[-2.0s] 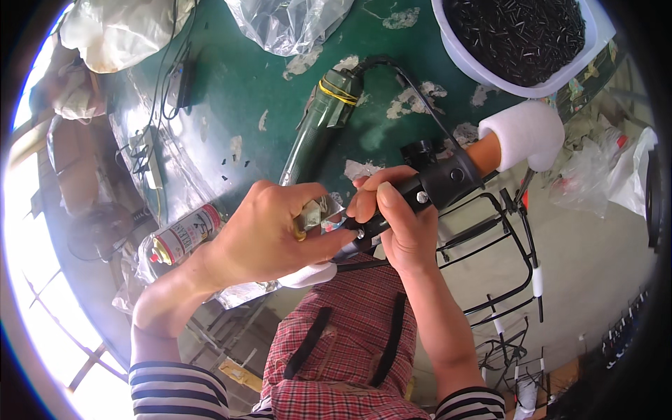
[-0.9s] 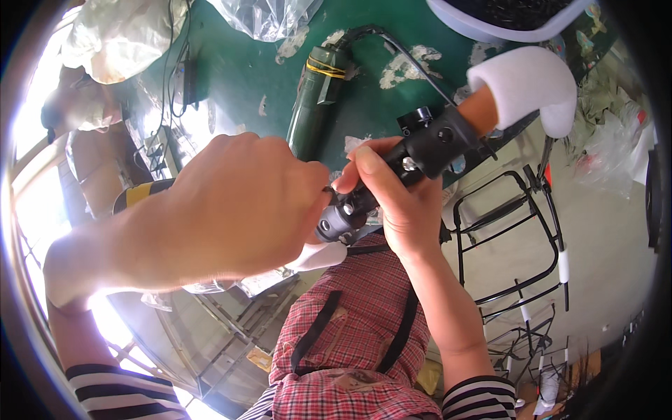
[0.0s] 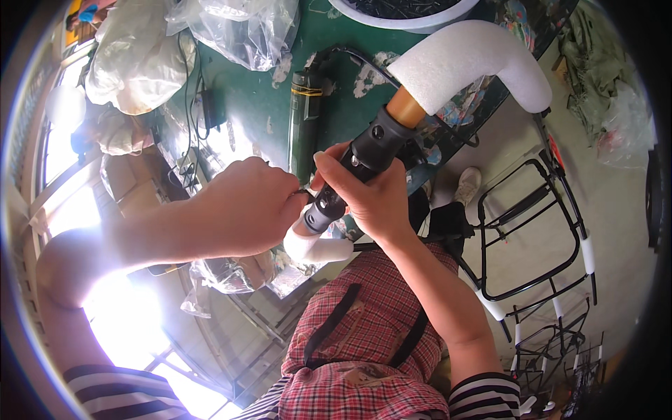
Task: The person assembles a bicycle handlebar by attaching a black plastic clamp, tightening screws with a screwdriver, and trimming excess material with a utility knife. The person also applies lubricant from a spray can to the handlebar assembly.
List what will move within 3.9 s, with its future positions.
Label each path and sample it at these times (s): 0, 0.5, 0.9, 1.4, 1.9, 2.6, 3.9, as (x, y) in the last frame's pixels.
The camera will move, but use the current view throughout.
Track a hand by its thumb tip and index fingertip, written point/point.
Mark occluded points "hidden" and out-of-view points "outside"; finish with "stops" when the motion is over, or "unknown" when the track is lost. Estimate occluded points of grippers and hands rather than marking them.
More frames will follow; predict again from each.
yellow and gray utility knife: (231, 226) (215, 236) (214, 254) (220, 240) (208, 238) (214, 241) (253, 163)
left hand: (298, 199)/(277, 218) (297, 198)/(272, 226) (305, 225)/(273, 255) (298, 200)/(273, 230) (300, 198)/(272, 227) (304, 197)/(277, 223) (257, 113)/(262, 131)

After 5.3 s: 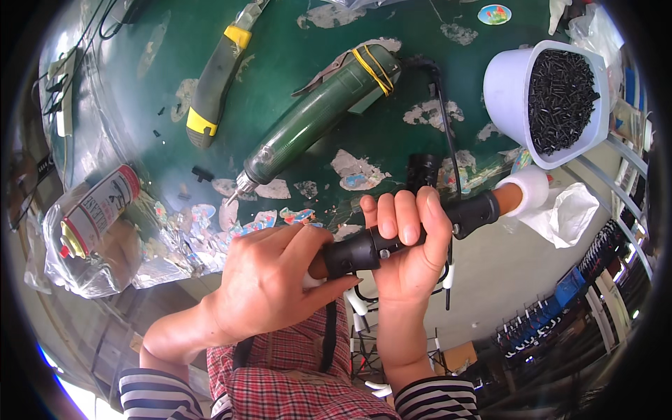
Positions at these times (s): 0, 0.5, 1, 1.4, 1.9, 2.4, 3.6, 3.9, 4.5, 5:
foam-wrapped handlebar with black plastic clamp: (412, 234) (412, 234) (414, 234) (414, 234) (414, 232) (412, 234) (411, 234) (410, 232) (408, 233) (398, 232)
right hand: (432, 195)/(425, 229) (445, 235)/(438, 238) (436, 194)/(427, 230) (443, 230)/(436, 233) (436, 191)/(427, 229) (431, 193)/(425, 229) (437, 196)/(418, 206) (432, 195)/(413, 196) (409, 215)/(407, 193) (394, 216)/(399, 197)

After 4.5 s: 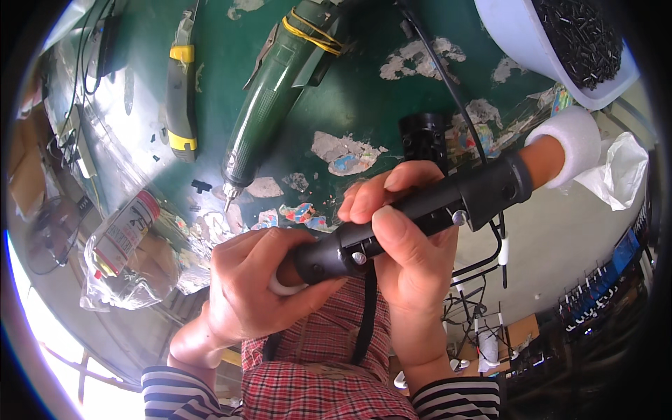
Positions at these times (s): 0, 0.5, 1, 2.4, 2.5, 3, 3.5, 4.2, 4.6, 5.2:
foam-wrapped handlebar with black plastic clamp: (404, 224) (396, 222) (395, 224) (391, 221) (392, 220) (374, 217) (373, 214) (382, 216) (371, 214) (398, 213)
yellow and gray utility knife: (181, 86) (181, 86) (175, 84) (240, 256) (238, 255) (233, 277) (207, 261) (230, 275) (240, 322) (263, 231)
left hand: (334, 281)/(309, 243) (333, 288)/(308, 243) (186, 86)/(166, 66) (258, 252)/(230, 254) (259, 250)/(218, 258) (295, 259)/(231, 289) (270, 247)/(223, 259) (306, 246)/(233, 263) (340, 312)/(263, 317) (338, 247)/(294, 225)
right hand: (382, 206)/(390, 172) (371, 206)/(385, 178) (360, 209)/(385, 187) (357, 211)/(367, 207) (362, 207)/(369, 206) (337, 210)/(358, 190) (339, 204)/(357, 189) (358, 200)/(361, 198) (338, 203)/(355, 190) (373, 196)/(381, 182)

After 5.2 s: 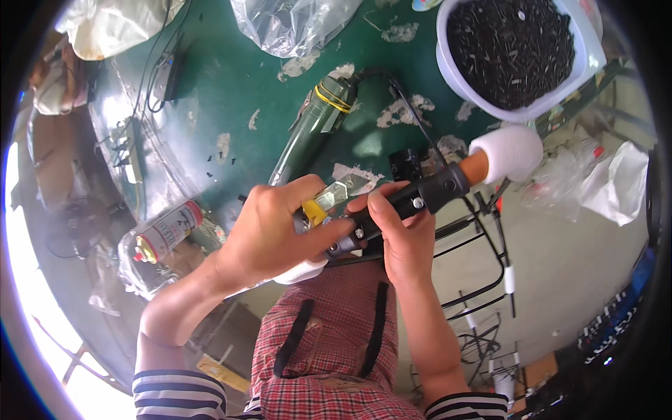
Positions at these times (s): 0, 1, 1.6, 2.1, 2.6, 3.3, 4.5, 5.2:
foam-wrapped handlebar with black plastic clamp: (386, 212) (391, 212) (387, 217) (397, 214) (406, 214) (417, 216) (414, 211) (408, 211)
yellow and gray utility knife: (297, 220) (261, 248) (254, 269) (304, 306) (305, 292) (333, 297) (360, 294) (358, 286)
left hand: (346, 233)/(318, 218) (294, 240)/(275, 228) (279, 257)/(261, 250) (332, 308)/(316, 293) (331, 296)/(314, 280) (350, 302)/(341, 286) (380, 291)/(379, 271) (375, 286)/(373, 273)
right hand: (369, 199)/(376, 193) (399, 194)/(392, 167) (400, 195)/(396, 174) (419, 175)/(406, 174) (414, 187)/(411, 168) (428, 224)/(434, 203) (422, 192)/(417, 195) (411, 190)/(410, 198)

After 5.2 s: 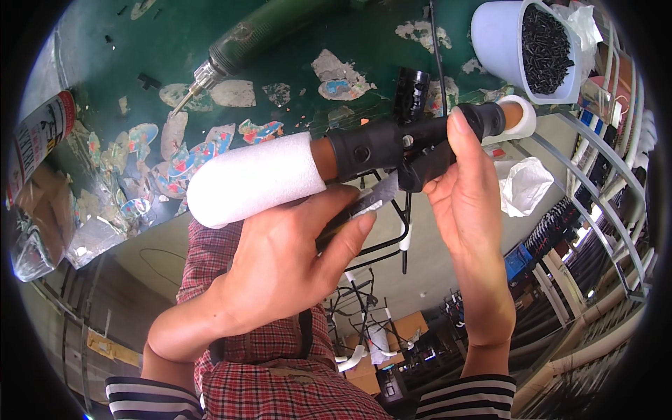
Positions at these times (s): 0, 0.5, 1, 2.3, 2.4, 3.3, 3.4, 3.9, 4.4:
yellow and gray utility knife: (328, 231) (326, 227) (324, 228) (327, 234) (325, 231) (326, 230) (325, 228) (306, 225) (331, 237)
left hand: (360, 229)/(349, 211) (358, 220)/(345, 201) (352, 216)/(339, 191) (358, 229)/(347, 207) (358, 225)/(345, 206) (358, 226)/(345, 206) (358, 226)/(344, 208) (340, 213)/(328, 198) (369, 228)/(356, 220)

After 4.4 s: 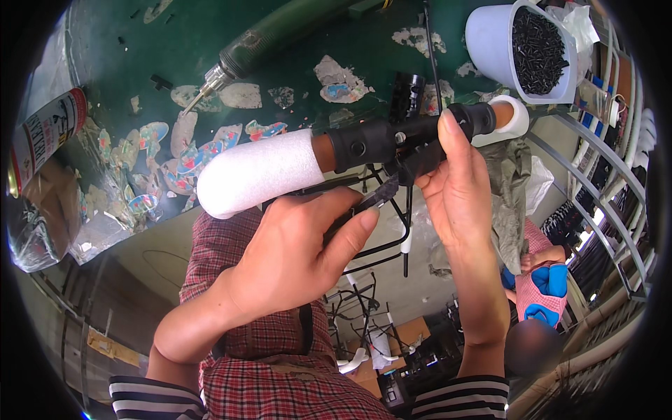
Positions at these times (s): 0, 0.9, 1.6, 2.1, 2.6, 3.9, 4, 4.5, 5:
yellow and gray utility knife: (331, 230) (329, 224) (330, 230) (332, 219) (335, 223) (335, 219) (334, 219) (342, 227) (209, 208)
left hand: (366, 222)/(355, 215) (360, 220)/(350, 206) (364, 223)/(356, 211) (351, 214)/(339, 199) (359, 219)/(349, 204) (359, 216)/(343, 205) (348, 213)/(341, 195) (360, 230)/(353, 208) (252, 210)/(230, 171)

